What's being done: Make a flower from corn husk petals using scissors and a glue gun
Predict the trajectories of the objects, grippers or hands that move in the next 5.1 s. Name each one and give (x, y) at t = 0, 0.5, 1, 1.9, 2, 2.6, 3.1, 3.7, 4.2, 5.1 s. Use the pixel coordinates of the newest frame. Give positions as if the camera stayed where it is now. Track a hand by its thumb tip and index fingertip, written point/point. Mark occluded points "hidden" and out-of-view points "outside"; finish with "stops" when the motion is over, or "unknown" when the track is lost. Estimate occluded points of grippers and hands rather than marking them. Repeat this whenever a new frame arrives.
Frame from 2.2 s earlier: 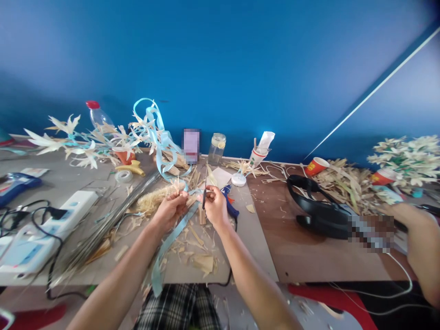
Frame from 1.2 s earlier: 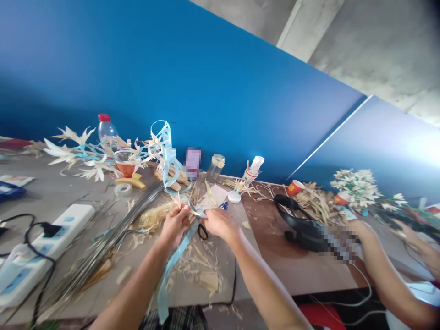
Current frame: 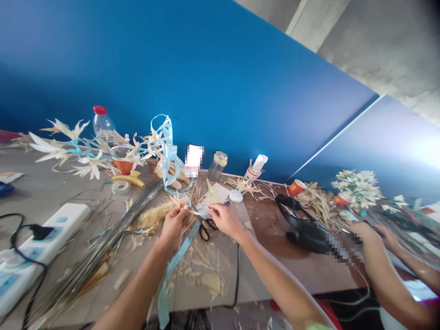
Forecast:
black-handled scissors: (205, 226) (208, 234) (210, 232) (220, 225) (222, 227) (219, 231) (215, 231) (218, 232) stops
left hand: (192, 209)/(188, 215) (194, 211)/(190, 217) (194, 211)/(190, 216) (192, 209)/(188, 212) (190, 208)/(188, 211) (192, 208)/(189, 213) (194, 210)/(193, 210) (194, 209)/(192, 205) stops
right hand: (210, 208)/(206, 204) (207, 235)/(209, 225) (209, 235)/(209, 227) (214, 222)/(207, 225) (218, 225)/(208, 226) (208, 238)/(206, 229) (207, 241)/(206, 232) (209, 241)/(207, 234) (212, 238)/(210, 236) (213, 238)/(209, 236)

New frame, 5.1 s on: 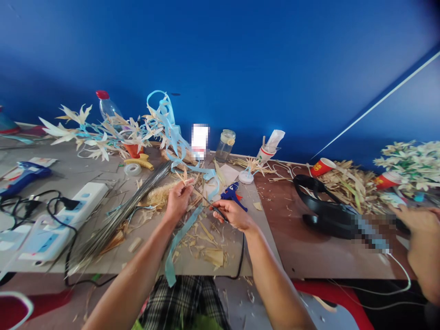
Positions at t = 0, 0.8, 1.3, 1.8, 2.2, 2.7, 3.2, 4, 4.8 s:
small corn husk flower: (186, 180) (186, 179) (186, 179) (186, 179) (185, 180) (186, 180) (184, 179) (190, 183) (194, 184)
right hand: (212, 212)/(210, 211) (212, 214)/(211, 212) (212, 216)/(211, 213) (216, 209)/(215, 209) (215, 213)/(213, 211) (214, 215)/(212, 212) (214, 205)/(212, 201) (209, 210)/(215, 209) (207, 185)/(207, 192)

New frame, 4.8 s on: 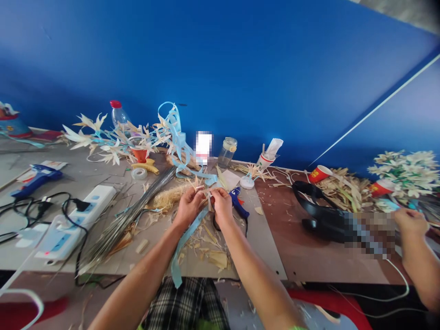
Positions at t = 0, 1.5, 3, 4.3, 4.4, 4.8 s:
small corn husk flower: (200, 188) (209, 191) (211, 195) (209, 190) stops
left hand: (203, 191)/(205, 188) (210, 196)/(209, 193) (212, 198)/(208, 198) (208, 196)/(204, 198) stops
right hand: (212, 189)/(212, 195) (219, 188)/(219, 196) (219, 189)/(220, 194) (230, 184)/(229, 186) (233, 185)/(232, 186) (239, 193)/(238, 195)

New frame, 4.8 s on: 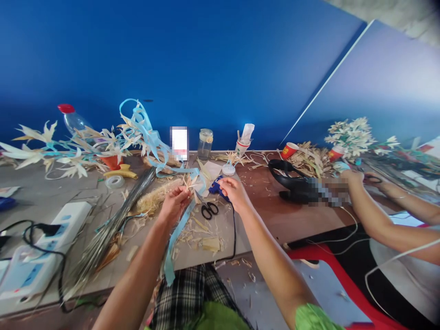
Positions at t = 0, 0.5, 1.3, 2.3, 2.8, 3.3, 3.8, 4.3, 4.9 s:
small corn husk flower: (190, 185) (192, 187) (197, 192) (194, 187) (198, 191) (199, 193) (197, 188) stops
left hand: (189, 190)/(186, 193) (191, 192)/(189, 194) (196, 196)/(192, 196) (192, 192)/(189, 195) (197, 196)/(192, 197) (197, 197)/(193, 199) (196, 194)/(191, 196) stops
right hand: (220, 181)/(220, 184) (194, 182)/(196, 185) (197, 186)/(202, 189) (200, 181)/(196, 186) (196, 188)/(199, 191) (195, 186)/(201, 191) (207, 172)/(200, 186) (199, 184)/(201, 188) (200, 185)/(202, 188)

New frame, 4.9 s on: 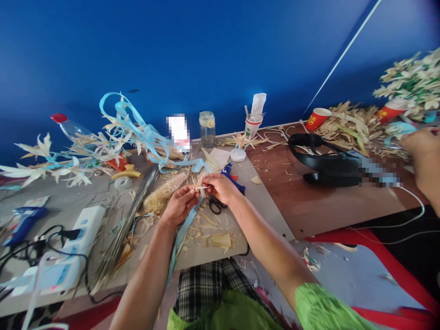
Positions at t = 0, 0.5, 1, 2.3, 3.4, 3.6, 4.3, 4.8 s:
small corn husk flower: (198, 186) (195, 183) (195, 183) (194, 184) (193, 183) (189, 181) (188, 182) (182, 181)
left hand: (196, 191)/(196, 192) (193, 189)/(193, 191) (194, 189)/(193, 189) (199, 190)/(198, 190) (194, 190)/(195, 191) (193, 188)/(194, 190) (193, 187)/(190, 193) (187, 186)/(183, 195)
right hand: (202, 181)/(204, 183) (201, 180)/(204, 183) (200, 179)/(204, 182) (197, 186)/(201, 188) (197, 181)/(204, 184) (199, 180)/(205, 184) (201, 174)/(203, 182) (221, 175)/(223, 177)

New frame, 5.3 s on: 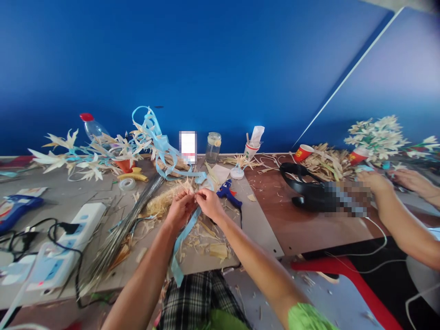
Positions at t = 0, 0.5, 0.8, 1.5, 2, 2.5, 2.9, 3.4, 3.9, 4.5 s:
blue hot glue gun: (228, 192) (228, 192) (226, 190) (230, 185) (231, 190) (220, 201) (218, 203) stops
right hand: (197, 196)/(197, 200) (198, 201)/(198, 205) (224, 190)/(226, 186) (230, 191)/(231, 189) (224, 198)/(220, 194) (211, 208)/(211, 208) (209, 210)/(213, 213) stops

